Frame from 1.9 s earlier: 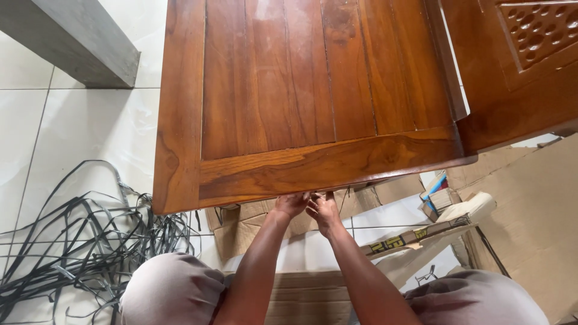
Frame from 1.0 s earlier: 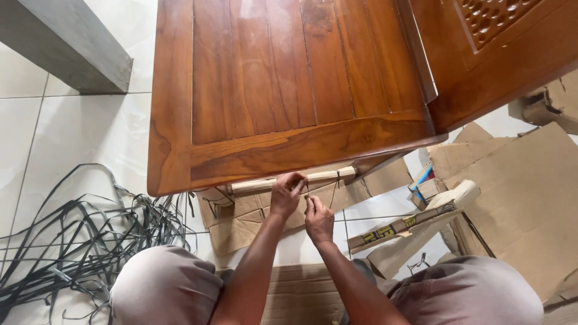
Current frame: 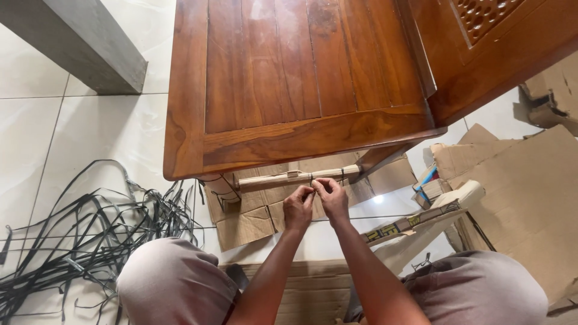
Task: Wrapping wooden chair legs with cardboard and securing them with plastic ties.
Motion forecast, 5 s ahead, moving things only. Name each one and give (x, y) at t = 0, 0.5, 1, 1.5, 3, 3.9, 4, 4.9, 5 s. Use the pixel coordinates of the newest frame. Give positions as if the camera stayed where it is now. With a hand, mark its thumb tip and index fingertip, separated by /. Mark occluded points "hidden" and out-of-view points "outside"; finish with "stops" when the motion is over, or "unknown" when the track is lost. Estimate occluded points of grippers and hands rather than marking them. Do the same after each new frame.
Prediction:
left hand: (312, 194)/(315, 192) (308, 194)/(307, 191) (311, 175)/(306, 178) (309, 179)/(312, 178) (311, 181)/(310, 180) (308, 171)/(303, 181) (308, 172)/(303, 183) (308, 172)/(307, 176) (309, 173)/(308, 173)

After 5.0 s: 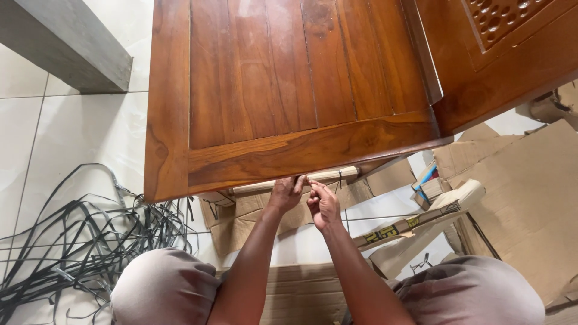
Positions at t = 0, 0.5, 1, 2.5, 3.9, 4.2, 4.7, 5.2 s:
left hand: (304, 180)/(304, 180) (308, 183)/(306, 178) (306, 183)/(302, 184) (309, 182)/(299, 191) (304, 184)/(302, 185) (303, 185)/(301, 182) (303, 181)/(301, 183) (311, 190)/(305, 176)
right hand: (313, 185)/(312, 181) (307, 185)/(304, 181) (308, 182)/(305, 182) (308, 187)/(305, 183) (310, 193)/(309, 193) (311, 198)/(309, 198) (308, 204)/(307, 207) (305, 231)/(307, 233)

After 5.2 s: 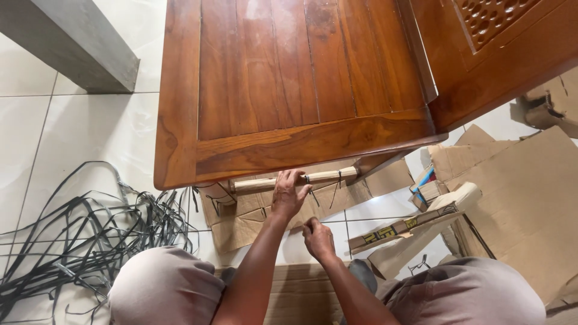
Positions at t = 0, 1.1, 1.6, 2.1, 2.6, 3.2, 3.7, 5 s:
black plastic tie: hidden hidden hidden hidden hidden (165, 236) (176, 230) (233, 234)
left hand: (310, 188)/(304, 174) (258, 225)/(257, 224) (205, 249)/(199, 242) (183, 242)/(183, 240) (185, 236)/(182, 227) (174, 239)/(164, 237) (182, 245)/(180, 234) (237, 230)/(234, 229)
right hand: (303, 228)/(305, 230) (276, 240)/(276, 239) (261, 251)/(263, 249) (262, 250)/(266, 247) (262, 249)/(266, 247) (260, 250)/(264, 251) (263, 250)/(266, 247) (243, 243)/(242, 235)

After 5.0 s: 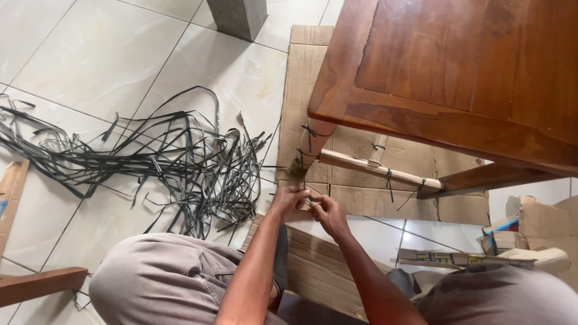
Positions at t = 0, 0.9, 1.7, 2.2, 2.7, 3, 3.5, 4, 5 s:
black plastic tie: (305, 194) (311, 207) (333, 216) (328, 216) (310, 209) (307, 198) (335, 215) (340, 208) (338, 176)
black plastic strip: (305, 185) (323, 196) (332, 195) (334, 222) stops
left hand: (309, 192)/(305, 191) (289, 193)/(287, 191) (332, 229)/(328, 227) (329, 231)/(330, 232) (295, 189)/(302, 193) (272, 184)/(280, 184) (325, 200)/(323, 201) (340, 174)/(348, 163) (337, 162)/(335, 166)
right hand: (313, 204)/(313, 198) (332, 219)/(336, 223) (328, 202)/(329, 200) (323, 212)/(325, 212) (330, 219)/(328, 224) (347, 215)/(344, 217) (345, 216)/(346, 219) (347, 216)/(343, 221) (338, 174)/(344, 182)

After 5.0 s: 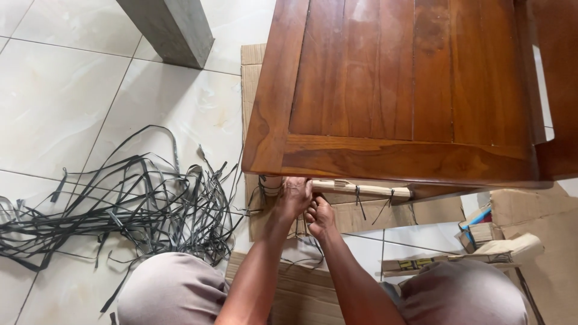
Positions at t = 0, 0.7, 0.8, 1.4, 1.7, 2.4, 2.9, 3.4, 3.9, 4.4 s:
black plastic tie: (312, 198) (311, 196) (312, 194) (315, 189) (314, 188) (314, 184) (316, 186) (318, 185) (318, 182) (312, 183)
right hand: (312, 195)/(320, 203) (314, 195)/(321, 207) (315, 197)/(321, 206) (318, 198)/(318, 199) (316, 196)/(317, 195) (319, 187)/(325, 190) (318, 192)/(317, 190) (322, 186)/(317, 188) (320, 185)/(316, 192) (319, 189)/(318, 194)

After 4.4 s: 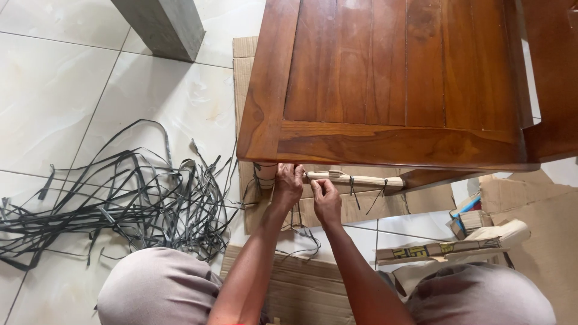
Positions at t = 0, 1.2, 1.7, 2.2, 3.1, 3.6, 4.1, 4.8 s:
left hand: (301, 168)/(302, 172) (305, 172)/(308, 169) (305, 178)/(305, 173) stops
right hand: (312, 183)/(312, 187) (310, 196)/(306, 195) (313, 195)/(312, 192) (308, 190)/(312, 177) (313, 174)/(316, 171) (308, 179)/(308, 178) stops

